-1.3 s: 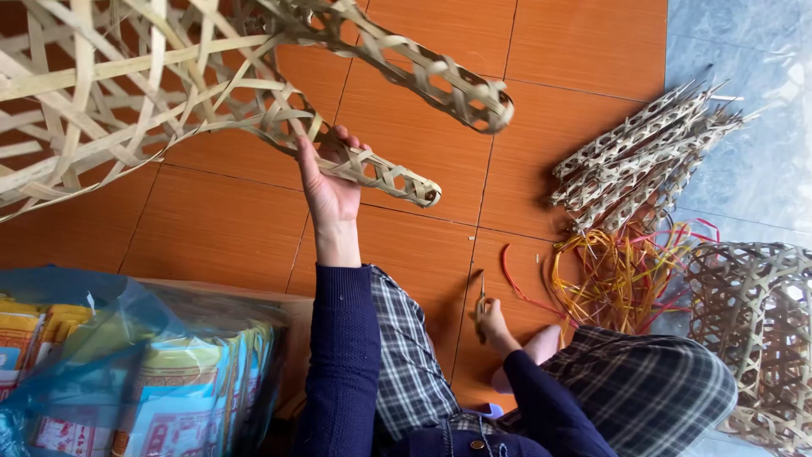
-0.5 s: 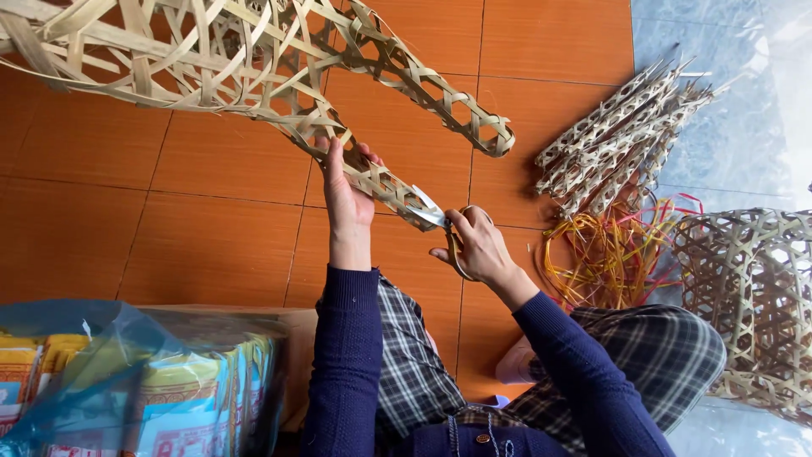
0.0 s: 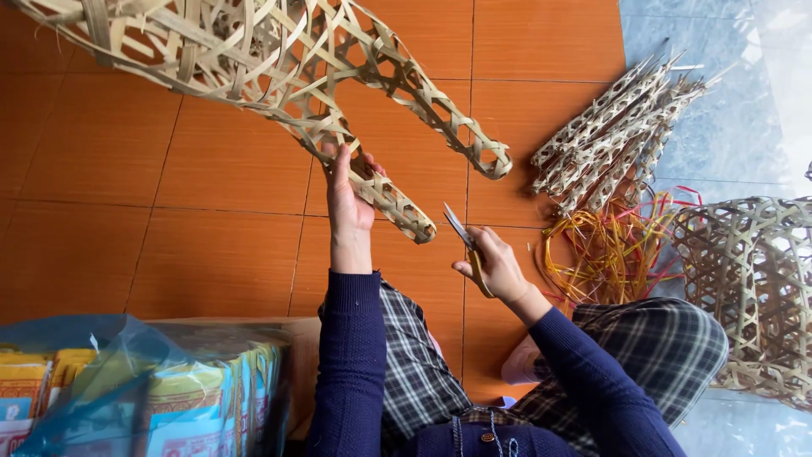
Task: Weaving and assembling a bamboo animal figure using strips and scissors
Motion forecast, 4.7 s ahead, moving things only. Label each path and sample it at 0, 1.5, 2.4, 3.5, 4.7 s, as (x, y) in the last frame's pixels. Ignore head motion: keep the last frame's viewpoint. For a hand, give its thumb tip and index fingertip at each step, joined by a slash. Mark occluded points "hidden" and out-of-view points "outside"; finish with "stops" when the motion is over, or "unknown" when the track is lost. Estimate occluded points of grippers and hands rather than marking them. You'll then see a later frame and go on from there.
woven bamboo horse figure: (228, 48) (421, 55) (418, 52) (497, 76) (486, 155)
scissors: (469, 246) (529, 232) (478, 341) stops
left hand: (344, 144)/(337, 137) (440, 167)/(440, 182) (422, 157)/(412, 148) (475, 175)/(467, 149) (447, 204)/(407, 145)
right hand: (453, 266)/(467, 232) (518, 239)/(522, 212) (496, 266)/(495, 273) (566, 177)/(559, 195) (546, 207)/(567, 183)

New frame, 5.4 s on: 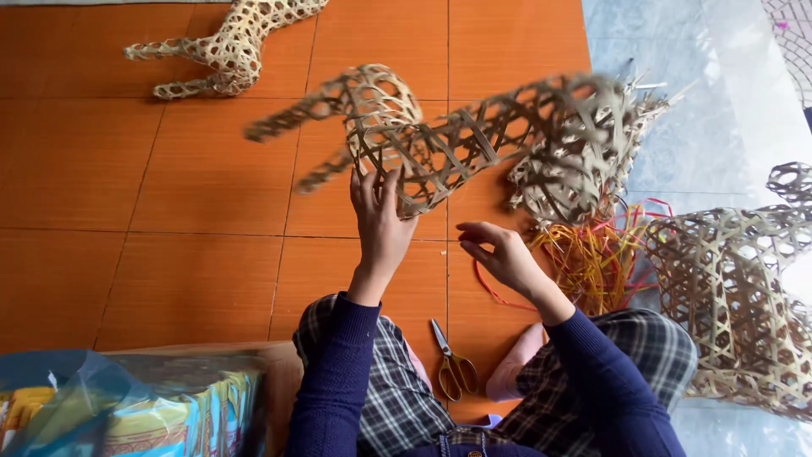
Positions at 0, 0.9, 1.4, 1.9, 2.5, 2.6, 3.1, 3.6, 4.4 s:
woven bamboo horse figure: (400, 140) (426, 143) (426, 147) (417, 151) (426, 152) (423, 156) (363, 152) (324, 90) (309, 117)
left hand: (412, 207)/(396, 169) (433, 224)/(466, 216) (422, 230)/(459, 215) (424, 232)/(461, 217) (431, 228)/(462, 220) (434, 231)/(461, 223) (373, 210)/(358, 169) (341, 155)/(309, 150) (284, 155)/(280, 163)
right hand: (460, 243)/(456, 224) (508, 205)/(512, 192) (493, 209)/(497, 203) (472, 221)/(481, 218) (474, 222)/(480, 220) (473, 226)/(479, 224) (559, 96)/(546, 92) (504, 182)/(499, 167) (623, 174)/(621, 178)

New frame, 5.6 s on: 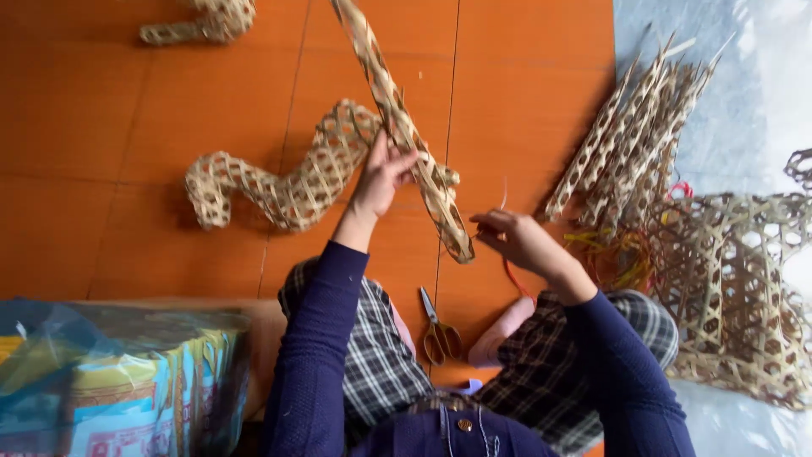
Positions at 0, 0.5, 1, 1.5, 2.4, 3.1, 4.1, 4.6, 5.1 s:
narrow woven bamboo tube: (403, 133) (403, 173) (392, 185) (406, 159) (485, 192) (456, 220) (452, 189) (436, 207) (429, 208)
left hand: (424, 145)/(385, 122) (384, 153)/(393, 119) (384, 140)/(388, 123) (420, 171)/(413, 168) (453, 239)/(445, 197) (484, 190)/(502, 191) (462, 172)/(458, 153) (464, 172)/(460, 174) (466, 201)/(457, 202)
right hand: (477, 239)/(472, 222) (473, 230)/(472, 232) (461, 243)/(463, 242) (615, 155)/(629, 135) (489, 196)/(489, 175) (451, 234)/(447, 226) (467, 194)/(466, 195) (456, 215)/(457, 213) (490, 199)/(483, 194)

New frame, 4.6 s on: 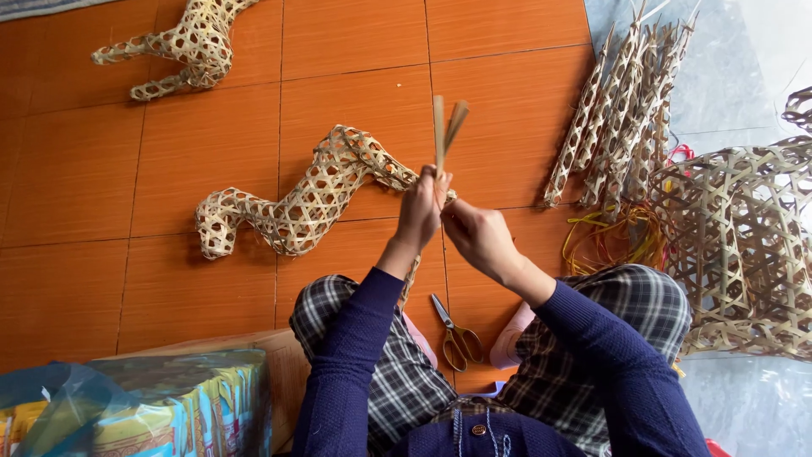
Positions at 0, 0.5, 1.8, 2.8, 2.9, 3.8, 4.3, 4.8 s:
narrow woven bamboo tube: (428, 216) (417, 219) (430, 239) (417, 217) (422, 219) (445, 203) (434, 196) (417, 225)
red ribbon strip: (521, 269) (521, 269) (521, 269) (521, 269) (521, 269) (521, 269) (500, 263) (530, 244)
left hand: (449, 177)/(446, 180) (452, 206)/(444, 209) (450, 212)/(458, 249) (453, 196)/(450, 188) (457, 202)/(455, 194) (457, 189)/(469, 183) (441, 189)/(453, 186) (452, 205)/(459, 204)
right hand: (448, 221)/(448, 219) (477, 200)/(469, 196) (485, 194)/(484, 197) (465, 206)/(468, 221) (473, 202)/(474, 210) unknown

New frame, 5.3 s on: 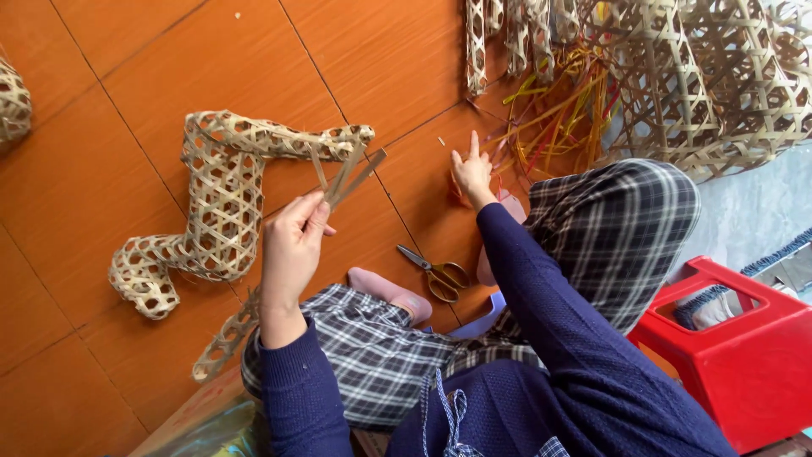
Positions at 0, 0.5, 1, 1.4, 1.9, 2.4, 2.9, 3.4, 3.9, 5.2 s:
narrow woven bamboo tube: (292, 241) (286, 252) (172, 288) (261, 270) (329, 266) (311, 241) (313, 244) (295, 244) (284, 273) (265, 277)
yellow ribbon strip: hidden (403, 193) (336, 122) (357, 155) (368, 163) (336, 172) (345, 178) (341, 182) (385, 202) (334, 178)
left hand: (324, 203)/(329, 193) (320, 213)/(332, 202) (131, 268)/(157, 256) (284, 239)/(298, 246) (374, 231)/(386, 236) (332, 201)/(350, 204) (340, 198)/(342, 177) (321, 186)/(330, 172) (373, 226)/(384, 220) (327, 169)/(328, 158)
right hand: (452, 153)/(472, 135) (334, 220)/(336, 228) (519, 65)/(480, 70) (435, 103)/(421, 97) (344, 180)/(347, 185) (344, 165)/(342, 161) (336, 184)/(336, 181) (351, 201)/(350, 198) (380, 185)/(392, 187) (340, 205)/(339, 205)

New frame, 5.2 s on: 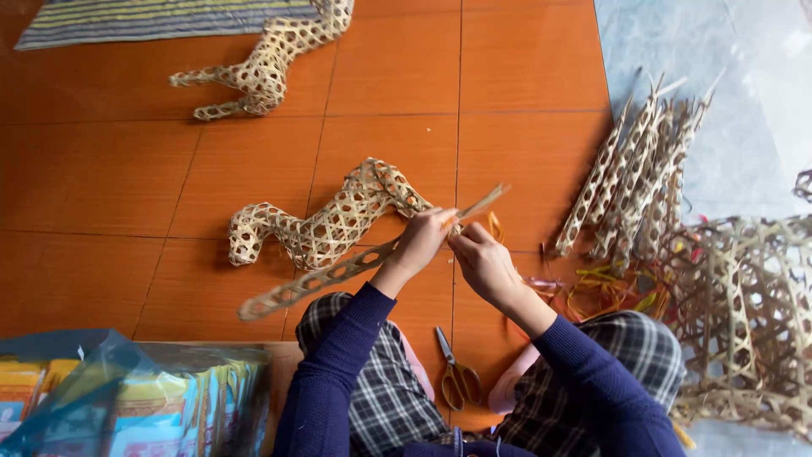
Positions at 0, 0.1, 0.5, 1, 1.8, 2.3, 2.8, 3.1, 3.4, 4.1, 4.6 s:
narrow woven bamboo tube: (374, 258) (364, 245) (364, 278) (375, 258) (474, 319) (452, 323) (437, 326) (438, 325) (432, 326) stops
yellow ribbon strip: (459, 226) (460, 217) (468, 225) (471, 215) (524, 223) (492, 253) (474, 254) (473, 249) (466, 249) stops
left hand: (458, 220)/(460, 215) (459, 223)/(462, 223) (455, 223)/(467, 218) (460, 207)/(458, 217) (522, 214)/(522, 229) (503, 245)/(496, 240) (480, 257)/(476, 255) (472, 248)/(471, 245) (472, 252)/(465, 245) (464, 239)/(467, 234) (464, 240)/(469, 242)
right hand: (454, 242)/(453, 242) (458, 231)/(457, 232) (472, 227)/(469, 226) (485, 234)/(486, 238) (530, 225)/(530, 229) (500, 227)/(492, 225) (480, 246)/(471, 241) (482, 248)/(473, 243) (473, 257)/(469, 254) (475, 243)/(465, 235) (472, 244)/(471, 243)

